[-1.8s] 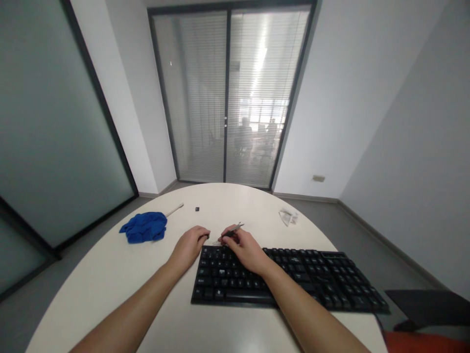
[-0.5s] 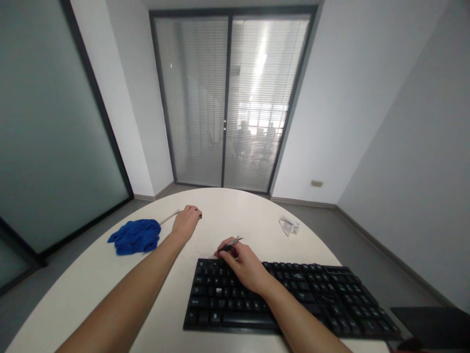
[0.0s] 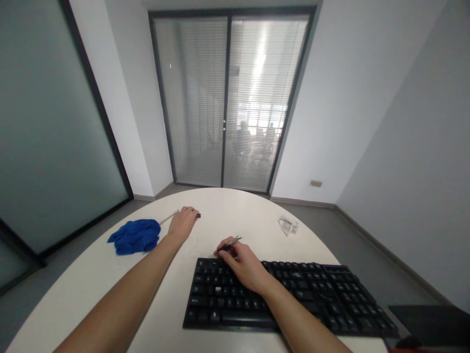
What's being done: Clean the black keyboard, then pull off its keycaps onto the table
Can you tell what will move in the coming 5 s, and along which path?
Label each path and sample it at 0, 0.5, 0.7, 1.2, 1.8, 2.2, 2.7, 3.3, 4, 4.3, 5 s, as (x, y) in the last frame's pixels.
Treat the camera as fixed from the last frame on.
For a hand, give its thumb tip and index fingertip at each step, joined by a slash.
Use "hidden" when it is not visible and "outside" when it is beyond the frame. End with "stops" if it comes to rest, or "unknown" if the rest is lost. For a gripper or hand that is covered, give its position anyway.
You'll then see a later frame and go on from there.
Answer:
black-handled metal keycap puller: (228, 247) (227, 246) (228, 247) (227, 247) (228, 247) (227, 247) (227, 247) (226, 246) (214, 234) (211, 234) (208, 238)
left hand: (196, 218)/(199, 216) (193, 217)/(195, 216) (193, 217)/(196, 213) (191, 216)/(194, 215) (191, 217)/(195, 212) (195, 216)/(197, 216) (193, 216)/(195, 214) (193, 221)/(195, 215) (194, 242)/(199, 238) (199, 243)/(204, 241) (201, 242)/(206, 245)
right hand: (221, 252)/(218, 252) (220, 252)/(217, 252) (220, 252)/(217, 252) (220, 252)/(217, 251) (221, 252)/(218, 252) (220, 252)/(217, 252) (220, 252)/(218, 252) (219, 252)/(216, 252) (206, 236)/(205, 239) (205, 237)/(206, 245) (203, 243)/(204, 250)

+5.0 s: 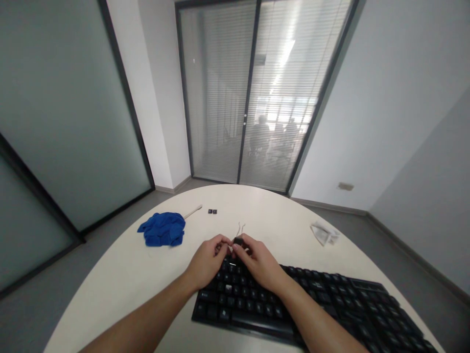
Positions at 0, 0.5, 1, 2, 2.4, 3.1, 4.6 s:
black keycap: hidden hidden hidden (234, 252) (232, 250) (228, 244) (224, 213)
left hand: (229, 244)/(233, 248) (232, 258)/(238, 254) (226, 257)/(232, 258) (233, 248)/(238, 247) (232, 246)/(234, 246) (226, 242)/(228, 241) (222, 214)/(224, 215)
right hand: (234, 246)/(233, 254) (237, 241)/(236, 246) (234, 248)/(233, 252) (238, 243)/(234, 244) stops

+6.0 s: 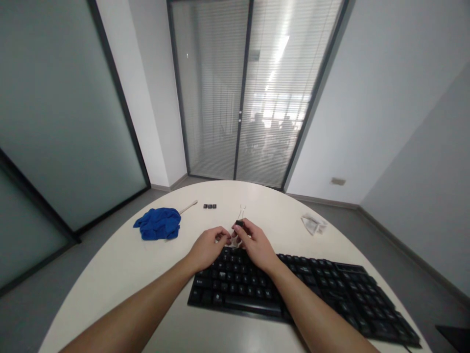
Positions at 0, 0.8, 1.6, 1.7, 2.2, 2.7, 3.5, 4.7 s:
left hand: (229, 236)/(232, 242) (231, 240)/(233, 246) (235, 249)/(240, 247) (235, 247)/(240, 247) (235, 242)/(239, 243) (234, 238)/(238, 236) (232, 230)/(235, 234) (232, 233)/(236, 228)
right hand: (235, 228)/(234, 235) (232, 239)/(232, 241) (235, 230)/(237, 231) (235, 231)/(237, 231) (233, 231)/(234, 232) (236, 228)/(237, 228) stops

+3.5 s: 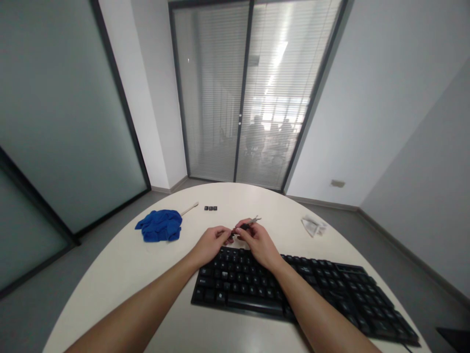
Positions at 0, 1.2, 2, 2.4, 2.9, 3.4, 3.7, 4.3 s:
black keycap: (233, 232) (233, 231) (224, 232) (226, 233) (224, 219) (223, 209) stops
left hand: (233, 231)/(236, 236) (233, 235)/(236, 229) (225, 234)/(227, 230) (224, 235)/(227, 233) (223, 220)/(227, 220) (222, 209)/(224, 210) stops

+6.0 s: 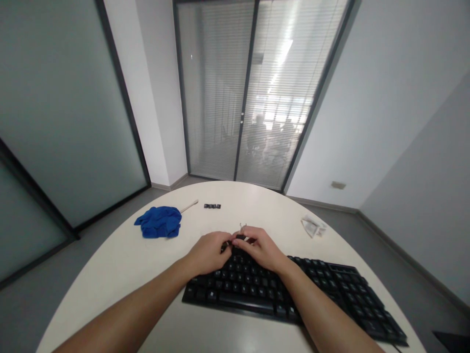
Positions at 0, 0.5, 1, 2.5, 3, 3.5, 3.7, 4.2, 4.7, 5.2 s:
black-handled metal keycap puller: (240, 237) (240, 238) (243, 234) (249, 226) (247, 229) (248, 227) (248, 227) (259, 223) (252, 229) (243, 232)
black keycap: hidden hidden hidden hidden hidden hidden hidden (252, 238) (244, 236) (235, 234)
left hand: (230, 246)/(234, 248) (229, 249)/(232, 252) (230, 251)/(235, 250) (235, 244)/(237, 244) (235, 238)/(235, 247) (233, 239)/(237, 245) (232, 245)/(237, 244) (234, 245)/(235, 246) (233, 244)/(234, 245) (232, 242)/(236, 235)
right hand: (234, 242)/(230, 244) (235, 243)/(230, 245) (237, 239)/(232, 241) (241, 226)/(240, 229) (238, 229)/(238, 232) (239, 228)/(239, 232) (241, 227)/(240, 231) (259, 211)/(257, 221) (250, 236)/(251, 235) (239, 234)/(237, 231)

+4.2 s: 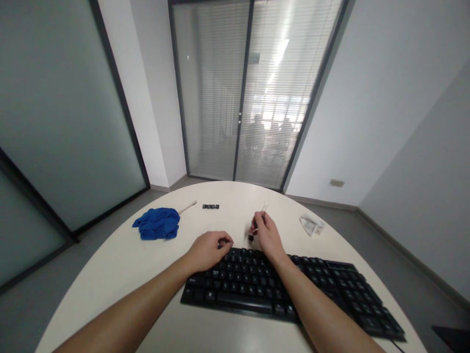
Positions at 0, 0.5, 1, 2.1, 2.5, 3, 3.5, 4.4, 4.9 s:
black-handled metal keycap puller: (257, 223) (251, 229) (241, 232) (243, 236) (243, 236) (246, 230) stops
black keycap: (250, 237) (242, 236) (233, 234) (233, 235) (230, 238) (226, 231) (224, 210) (222, 207) (221, 207)
left hand: (232, 245)/(233, 246) (231, 244)/(232, 245) (231, 241)/(234, 235) (229, 236)/(231, 235) (232, 241)/(233, 238) (225, 234)/(228, 231) (223, 212)/(226, 212) (220, 207)/(223, 206) (218, 208)/(222, 204)
right hand: (257, 211)/(255, 221) (248, 235)/(250, 235) (237, 234)/(235, 231) (235, 239)/(235, 237) (235, 242)/(235, 241) (238, 229)/(239, 238) (238, 229)/(240, 240) stops

